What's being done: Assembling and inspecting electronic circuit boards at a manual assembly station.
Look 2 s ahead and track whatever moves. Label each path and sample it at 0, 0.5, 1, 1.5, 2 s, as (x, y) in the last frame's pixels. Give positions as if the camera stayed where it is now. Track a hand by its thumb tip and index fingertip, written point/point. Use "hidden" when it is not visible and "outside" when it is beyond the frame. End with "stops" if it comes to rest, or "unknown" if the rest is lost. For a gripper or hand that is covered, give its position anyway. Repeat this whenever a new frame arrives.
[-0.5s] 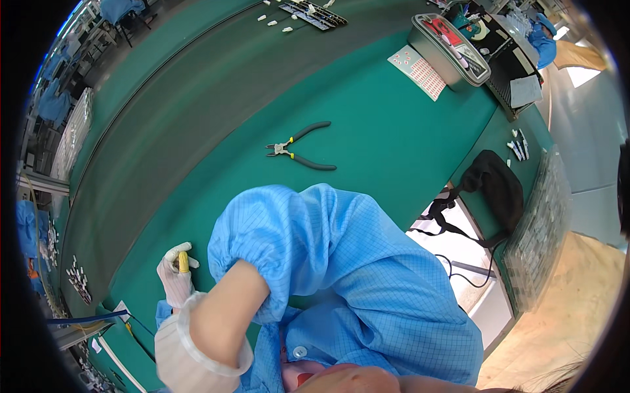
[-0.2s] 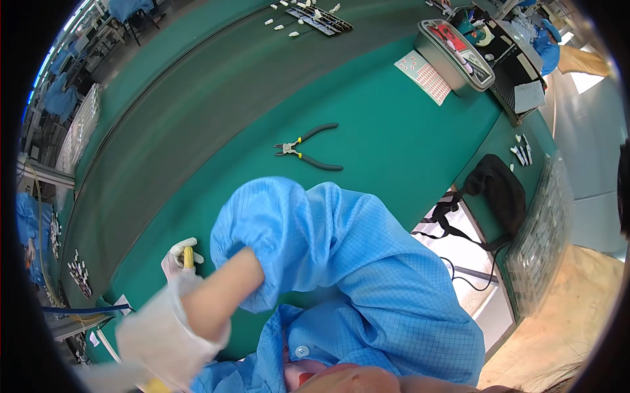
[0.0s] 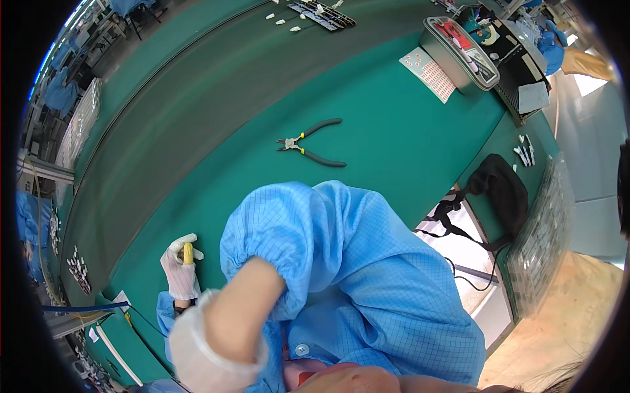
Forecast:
right hand: (220, 376)/(214, 363) (208, 370)/(199, 359) (203, 367)/(200, 354) (186, 357)/(184, 345) (193, 361)/(187, 352)

